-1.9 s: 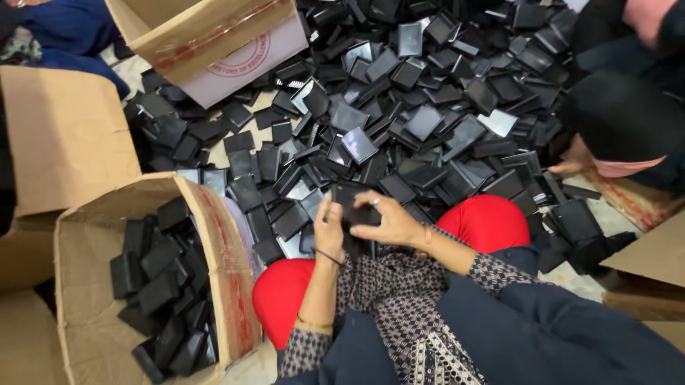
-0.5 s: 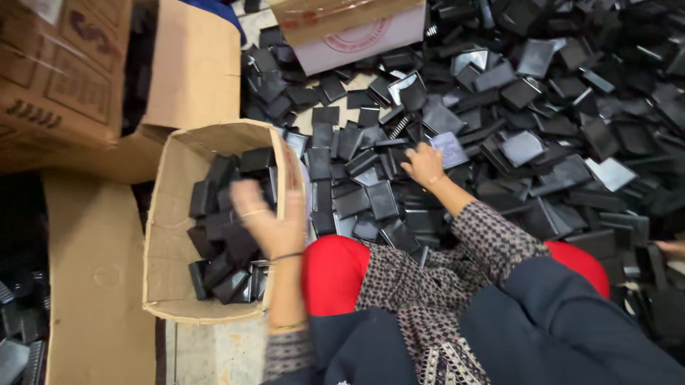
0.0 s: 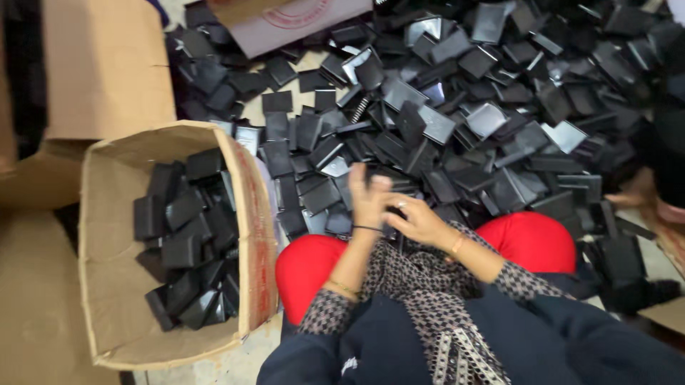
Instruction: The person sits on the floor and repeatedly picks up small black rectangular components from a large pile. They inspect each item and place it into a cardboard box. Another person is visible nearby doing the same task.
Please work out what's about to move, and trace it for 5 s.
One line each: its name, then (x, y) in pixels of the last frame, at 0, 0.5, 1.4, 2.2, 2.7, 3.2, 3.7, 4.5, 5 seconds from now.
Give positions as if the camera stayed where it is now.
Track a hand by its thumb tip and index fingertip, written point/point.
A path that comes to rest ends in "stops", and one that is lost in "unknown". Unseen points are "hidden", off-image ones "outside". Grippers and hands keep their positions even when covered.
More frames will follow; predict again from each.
black plastic case: (387, 211) (340, 197) (379, 199) (180, 236) (198, 271) stops
black plastic case: hidden hidden hidden (434, 187) (355, 221) (383, 212) (367, 219) (165, 254) (193, 334)
left hand: (372, 172)/(347, 157) (332, 177)/(324, 168) (351, 182)/(363, 171) (233, 220)/(157, 232) (354, 201)/(348, 191) (375, 204)/(375, 208) (343, 196)/(368, 188) (188, 253)/(149, 272) (397, 204)/(379, 194)
right hand: (385, 216)/(381, 202) (385, 152)/(386, 135) (384, 227)/(386, 200) (429, 202)/(441, 201) (423, 191)/(420, 178) (399, 225)/(412, 188) (390, 250)/(390, 217) (417, 186)/(434, 183) (418, 219)/(426, 211)

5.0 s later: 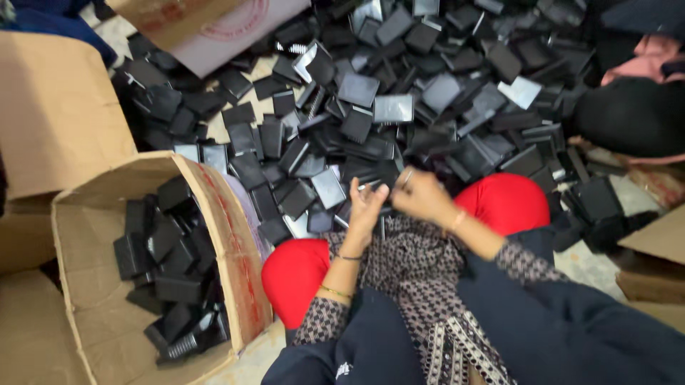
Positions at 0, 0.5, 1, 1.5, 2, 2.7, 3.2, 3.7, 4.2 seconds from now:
black ribbed plastic case: (375, 189) (331, 204) (330, 213) (370, 195) (376, 195) (378, 198) (381, 194) (134, 292) (193, 318)
black plastic case lid: hidden (361, 175) (363, 174) (382, 190) (381, 190) (381, 195) (381, 193) (139, 290) (193, 318)
black plastic case: hidden hidden hidden hidden hidden hidden hidden (378, 147) (345, 214)
left hand: (369, 186)/(351, 180) (309, 182)/(303, 180) (333, 177)/(337, 173) (370, 182)/(366, 177) (358, 189)/(375, 184) (360, 188)/(381, 192) (383, 208)/(373, 200) (171, 281)/(143, 293) (314, 192)/(323, 193)
right hand: (392, 196)/(398, 187) (372, 199)/(366, 189) (362, 185)/(364, 161) (380, 207)/(376, 179) (392, 208)/(392, 178) (395, 218)/(397, 188) (400, 196)/(392, 179) (372, 160)/(375, 153) (361, 154)/(370, 146)

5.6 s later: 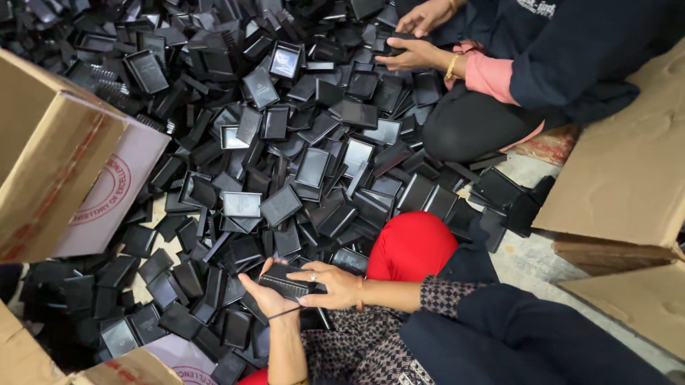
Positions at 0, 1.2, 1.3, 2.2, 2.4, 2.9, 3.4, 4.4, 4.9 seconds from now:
black plastic case: (287, 282) outside hidden hidden hidden hidden hidden hidden hidden
black plastic case: hidden (283, 201) (282, 205) (294, 296) (315, 313) (293, 298) (289, 298) outside outside
black plastic case: hidden hidden hidden hidden hidden hidden hidden (281, 206) (277, 280)
left hand: (238, 277)/(270, 260) outside unknown
right hand: (305, 305)/(290, 278) (296, 222)/(283, 204) (299, 208)/(279, 191) (335, 236)/(343, 208) (329, 284)/(323, 256) (304, 315)/(296, 287) (306, 327)/(290, 300) (284, 212)/(280, 204) (242, 241)/(250, 229)

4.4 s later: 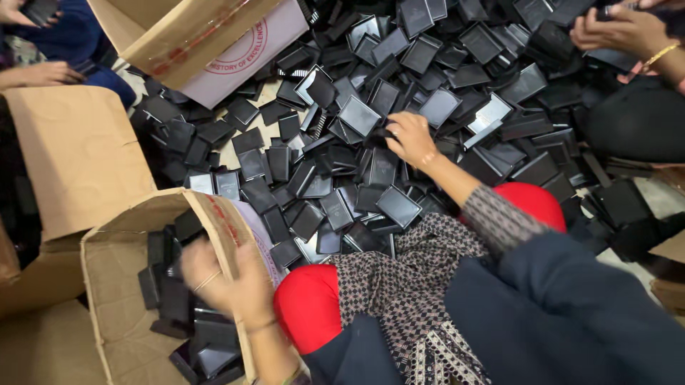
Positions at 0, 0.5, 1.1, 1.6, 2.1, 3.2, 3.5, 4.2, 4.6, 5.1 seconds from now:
black plastic case: (380, 136) (340, 203) (387, 181) (361, 207) (369, 220) (213, 319) stops
black plastic case: hidden hidden hidden hidden hidden (350, 154) (349, 196) (343, 196) (339, 196) (358, 218)
left hand: (250, 243)/(215, 238) (335, 187)/(323, 182) (369, 175)/(371, 184) (320, 195)/(342, 182) (343, 208)/(339, 220) (333, 177)/(338, 180) (317, 182)/(323, 172) (337, 182)/(340, 178) (322, 178)/(307, 172) (350, 184)/(356, 185)
right hand: (388, 140)/(389, 130) (339, 150)/(348, 143) (395, 179)/(391, 168) (368, 228)/(361, 202) (380, 232)/(377, 222) (362, 154)/(360, 144) (358, 187)/(362, 191) (354, 137)/(353, 134) (346, 187)/(349, 185) (389, 164)/(393, 157)

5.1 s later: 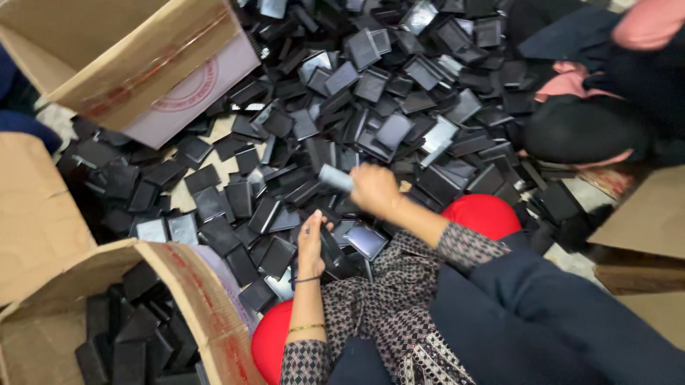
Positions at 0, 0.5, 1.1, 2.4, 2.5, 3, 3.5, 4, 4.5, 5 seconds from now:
black plastic case: (330, 246) (333, 231) (329, 244) outside outside stops
black plastic case: hidden hidden hidden (357, 189) (346, 215) (308, 234) (318, 230) (320, 224) (106, 314) (88, 314)
left hand: (319, 212)/(324, 213) (306, 218)/(327, 205) (323, 236)/(310, 217) (311, 241)/(273, 232) (315, 220)/(299, 209) (259, 229)/(282, 208) (277, 221)/(300, 205) (260, 227)/(294, 223) (240, 256)/(251, 237) (262, 227)/(275, 217)
right hand: (355, 189)/(358, 182) (359, 248)/(355, 218) (350, 272)/(343, 240) (366, 175)/(365, 174) (355, 201)/(356, 201) (302, 163)/(318, 132) (320, 237)/(313, 217) (330, 241)/(327, 219) (163, 246)/(149, 218) (305, 209)/(292, 196)

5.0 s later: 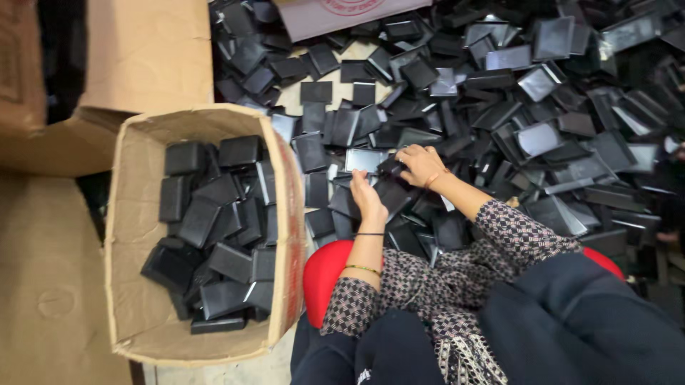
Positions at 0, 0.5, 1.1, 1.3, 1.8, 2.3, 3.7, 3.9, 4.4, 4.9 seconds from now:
black plastic case: (392, 167) (427, 182) (398, 194) (413, 190) (395, 192) (400, 192) (225, 174) (225, 174) hidden hidden
black plastic case half: hidden hidden hidden hidden hidden hidden (368, 188) (372, 189) (383, 194) (415, 228)
left hand: (348, 166)/(361, 163) (405, 168)/(402, 152) (386, 157)/(396, 166) (393, 157)/(404, 167) (359, 157)/(384, 151) (369, 150)/(382, 171) (354, 160)/(345, 153) (358, 158)/(353, 151) (369, 156)/(374, 158) (409, 180)/(422, 189)
right hand: (395, 171)/(390, 152) (427, 171)/(431, 173) (437, 133)/(439, 120) (423, 198)/(427, 180) (400, 210)/(402, 188) (407, 208)/(412, 193) (412, 222)/(409, 202) (457, 188)/(450, 179) (419, 225)/(423, 196) (455, 193)/(461, 183)

